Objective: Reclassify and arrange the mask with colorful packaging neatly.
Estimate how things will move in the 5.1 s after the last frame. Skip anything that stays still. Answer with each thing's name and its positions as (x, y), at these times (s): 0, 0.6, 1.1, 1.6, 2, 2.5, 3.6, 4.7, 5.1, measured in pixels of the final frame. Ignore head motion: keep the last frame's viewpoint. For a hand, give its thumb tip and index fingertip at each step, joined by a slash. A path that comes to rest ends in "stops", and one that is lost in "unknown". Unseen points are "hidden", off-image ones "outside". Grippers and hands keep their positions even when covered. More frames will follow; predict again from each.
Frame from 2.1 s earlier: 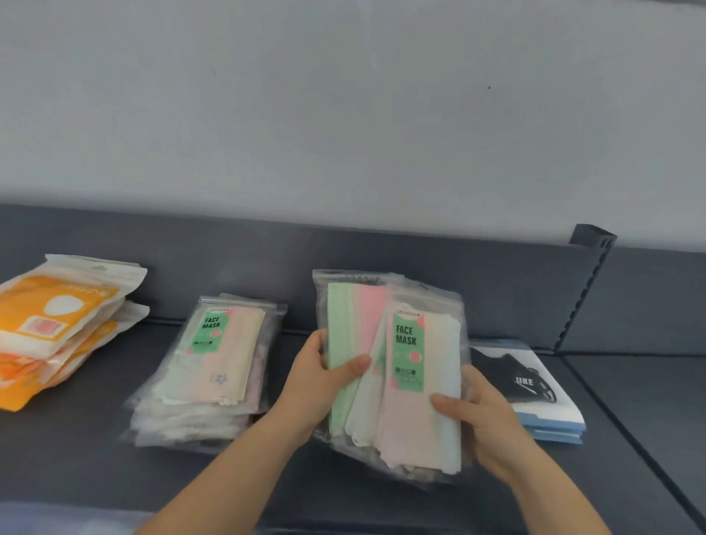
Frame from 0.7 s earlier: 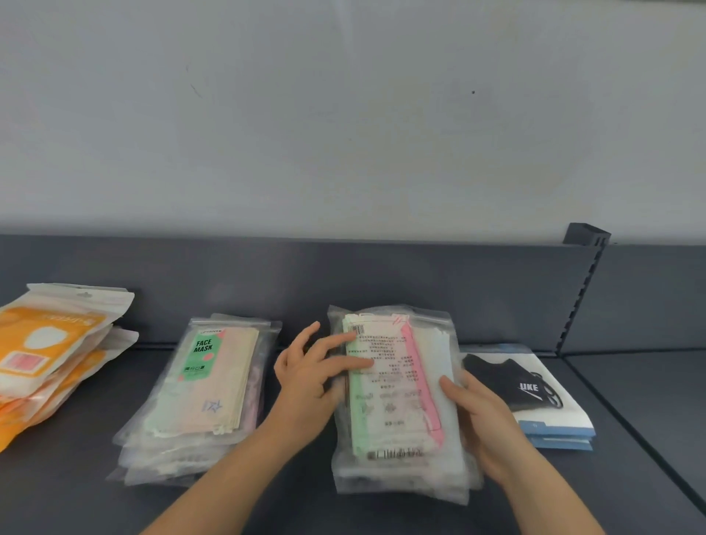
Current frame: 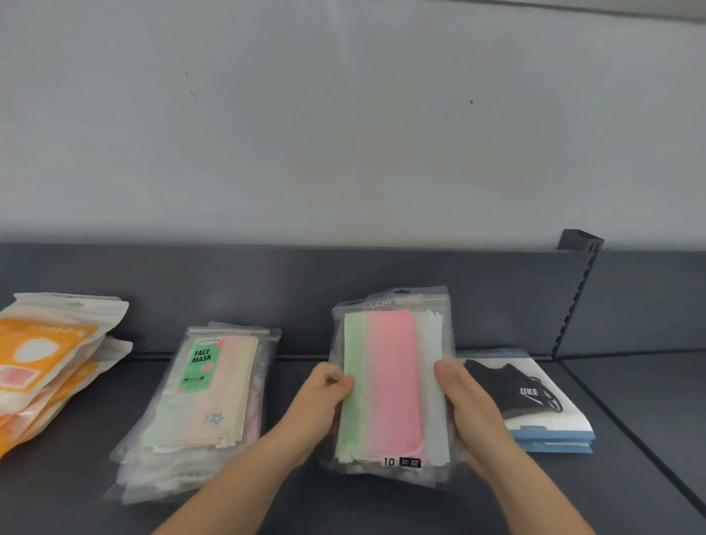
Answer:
green and pink mask pack: (384, 386) (364, 413) (373, 361) (374, 377) (376, 416) (362, 417) (139, 413) stops
bundle of pastel mask packs: (434, 386) (376, 422) (379, 333) (379, 377) (380, 423) (359, 428) hidden hidden hidden
peach mask pack with star print: (205, 390) (205, 390) (205, 390) (205, 390) (205, 390) (205, 390) (207, 385) (281, 338) (282, 339)
left hand: (349, 377)/(342, 389) (349, 412)/(350, 386) (360, 376)/(339, 339) (359, 404)/(346, 383) (365, 417)/(325, 384) (327, 407)/(311, 385) (178, 377)/(181, 374) (139, 361)/(137, 341) (142, 363)/(135, 336)
right hand: (433, 366)/(420, 356) (383, 415)/(384, 386) (396, 384)/(422, 328) (398, 414)/(406, 366) (394, 431)/(403, 401) (380, 429)/(405, 400) (209, 408)/(263, 363) (293, 387)/(312, 351) (292, 385)/(316, 353)

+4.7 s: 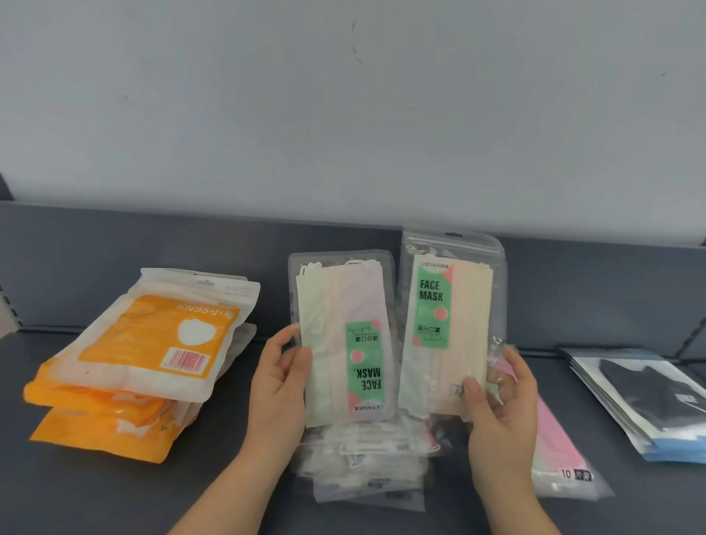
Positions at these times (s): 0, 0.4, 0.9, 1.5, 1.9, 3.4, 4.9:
peach mask pack with star print: (449, 331) (443, 331) (454, 331) (443, 347) (441, 340) (468, 363) hidden
pale green and lilac mask pack: (344, 340) (343, 354) (341, 336) (362, 335) (351, 356) (428, 360) hidden
pale green mask pack with smiley print: hidden hidden hidden hidden hidden (364, 386) (518, 399)
left hand: (307, 349)/(307, 328) (307, 351)/(298, 322) (319, 382)/(314, 319) (276, 284)/(334, 284) (315, 342)/(327, 334) (346, 372)/(310, 350) (364, 406)/(312, 369)
right hand: (467, 384)/(498, 348) (462, 382)/(490, 349) (475, 377)/(481, 350) (476, 390)/(475, 371) (479, 376)/(476, 358) (482, 389)/(489, 365) (548, 413)/(531, 381)

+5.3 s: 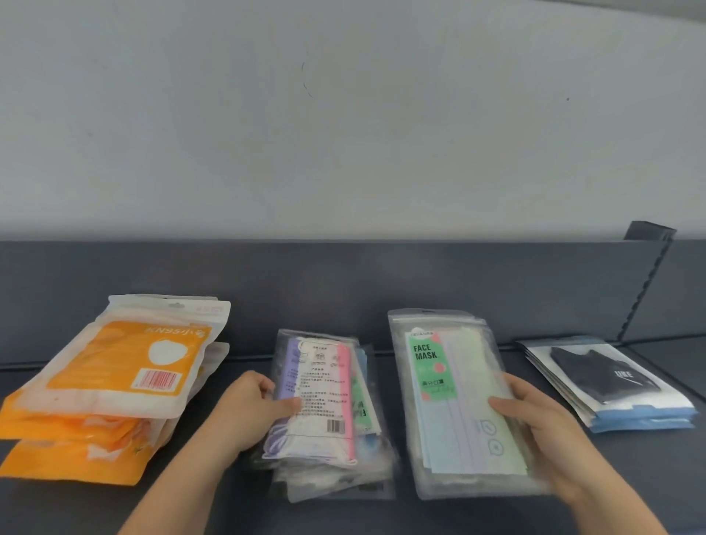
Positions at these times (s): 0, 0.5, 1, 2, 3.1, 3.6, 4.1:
pale green mask pack with smiley print: (463, 402) (402, 388) (422, 386) (410, 334) hidden hidden hidden
pink and purple mask pack: (317, 397) (353, 372) (356, 379) (357, 349) (485, 399) (538, 336) (483, 388)
left hand: (299, 404)/(275, 397) (373, 412)/(386, 392) (343, 378)/(330, 370) (351, 390)/(318, 335) (503, 431)/(442, 417) (487, 359)/(494, 373) (419, 404)/(418, 414)
right hand: (489, 407)/(474, 383) (404, 400)/(399, 369) (432, 396)/(428, 362) (371, 396)/(386, 333) (501, 419)/(492, 397) (558, 362)/(528, 353) (503, 397)/(492, 382)

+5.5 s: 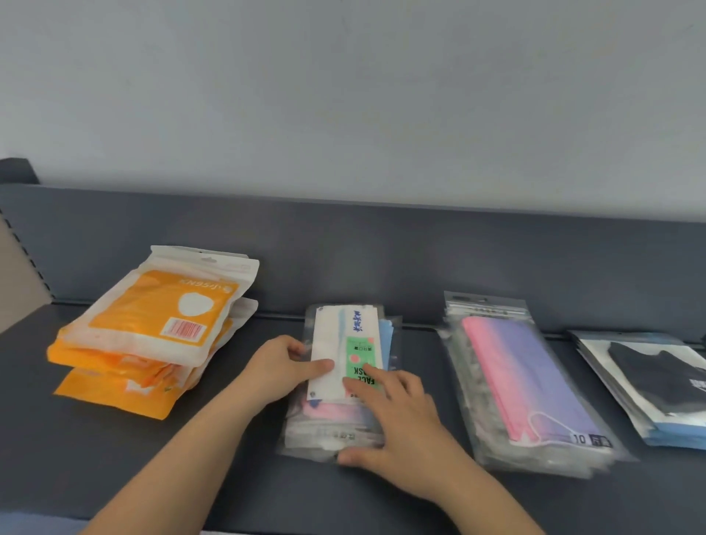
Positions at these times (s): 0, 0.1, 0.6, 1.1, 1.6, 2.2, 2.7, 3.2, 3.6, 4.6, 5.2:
white mask pack with blue lettering: (346, 353) (344, 352) (374, 338) (369, 347) (359, 355) (400, 328) hidden hidden hidden (380, 348) (385, 353)
pink and blue mask pack: (336, 408) (336, 408) (336, 408) (342, 381) (328, 370) (387, 332) (403, 322) (409, 317) (401, 324) (335, 343) (333, 341)
pink and purple mask pack: hidden hidden hidden (305, 340) (305, 340) (351, 384) (326, 373) (303, 340) (355, 307) (312, 320) (309, 320)
left hand: (333, 363)/(309, 354) (329, 353)/(308, 357) (304, 370)/(336, 366) (339, 429)/(359, 402) (332, 424)/(326, 420) (341, 434)/(347, 376) (315, 437)/(314, 397) (299, 368)/(298, 358) (330, 341)/(351, 329) (334, 317)/(346, 321) (328, 306)/(349, 319)
right hand: (337, 449)/(344, 369) (337, 442)/(340, 374) (398, 375)/(399, 361) (382, 389)/(377, 380) (366, 419)/(365, 422) (433, 358)/(431, 363) (459, 339)/(464, 345) (471, 329)/(475, 339) (453, 300)/(463, 307) (407, 333)/(421, 339) (419, 341)/(424, 325)

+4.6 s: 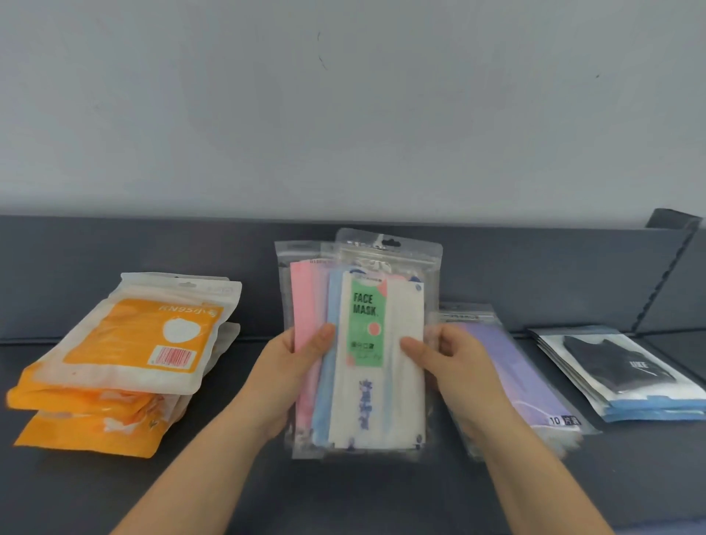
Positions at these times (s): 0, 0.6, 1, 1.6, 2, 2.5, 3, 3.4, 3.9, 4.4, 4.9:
pink and purple mask pack: (510, 373) (510, 373) (510, 373) (510, 373) (510, 373) (510, 373) (520, 348) (391, 371) (366, 375) stops
white mask pack with blue lettering: (378, 355) (385, 360) (377, 349) (373, 355) (367, 394) (370, 384) (370, 384) (370, 384) hidden hidden hidden
pink and blue mask pack: (333, 355) (331, 353) (386, 285) (375, 284) hidden hidden hidden hidden hidden hidden hidden
pink and purple mask pack: (306, 336) (303, 336) (324, 300) hidden hidden hidden hidden hidden hidden hidden hidden
left hand: (333, 329)/(341, 334) (326, 319)/(345, 331) (362, 354)/(346, 314) (346, 393)/(345, 357) (352, 407)/(346, 396) (450, 367)/(444, 349) (474, 364)/(459, 335) (362, 369)/(342, 364) (359, 377)/(337, 338) (367, 385)/(329, 316) (342, 398)/(341, 335)
right hand: (400, 340)/(412, 345) (412, 346)/(414, 331) (399, 350)/(423, 300) (390, 375)/(402, 338) (386, 392)/(388, 387) (511, 347)/(526, 335) (534, 352)/(538, 335) (410, 370)/(417, 364) (383, 386)/(400, 341) (379, 392)/(410, 321) (388, 402)/(398, 334)

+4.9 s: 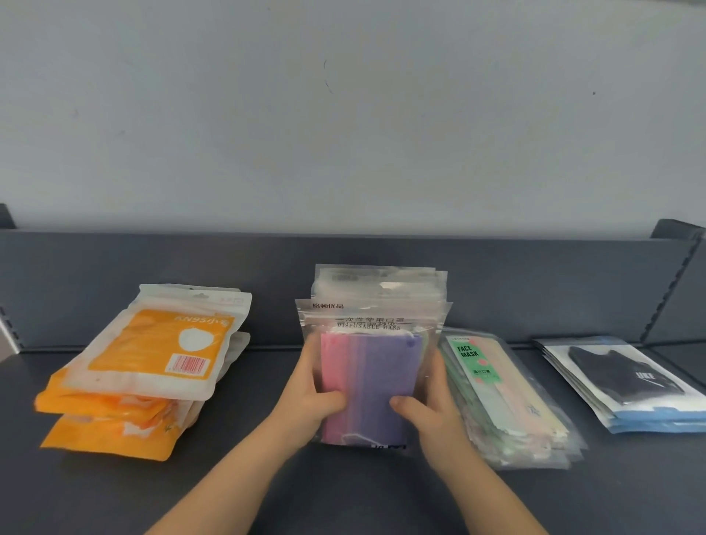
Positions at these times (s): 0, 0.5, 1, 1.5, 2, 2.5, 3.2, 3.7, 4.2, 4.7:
peach mask pack with star print: (502, 388) (502, 388) (502, 388) (502, 388) (500, 387) (493, 382) (516, 350) (506, 350) (483, 400) (479, 392)
pink and purple mask pack: (370, 381) (369, 373) (377, 394) stops
left hand: (346, 406)/(347, 344) (348, 412)/(345, 374) (364, 411)/(352, 407) (376, 375)/(338, 345) (540, 364)/(481, 350) (525, 388)/(466, 367) (526, 374)/(492, 317) (500, 374)/(489, 335) (468, 399)/(432, 362) (463, 395)/(448, 368)
right hand: (392, 410)/(401, 343) (402, 403)/(401, 356) (401, 412)/(397, 393) (412, 388)/(428, 351) (527, 377)/(523, 359) (522, 392)/(529, 347) (544, 376)/(551, 320) (539, 377)/(539, 325) (516, 402)/(498, 381) (519, 398)/(500, 374)

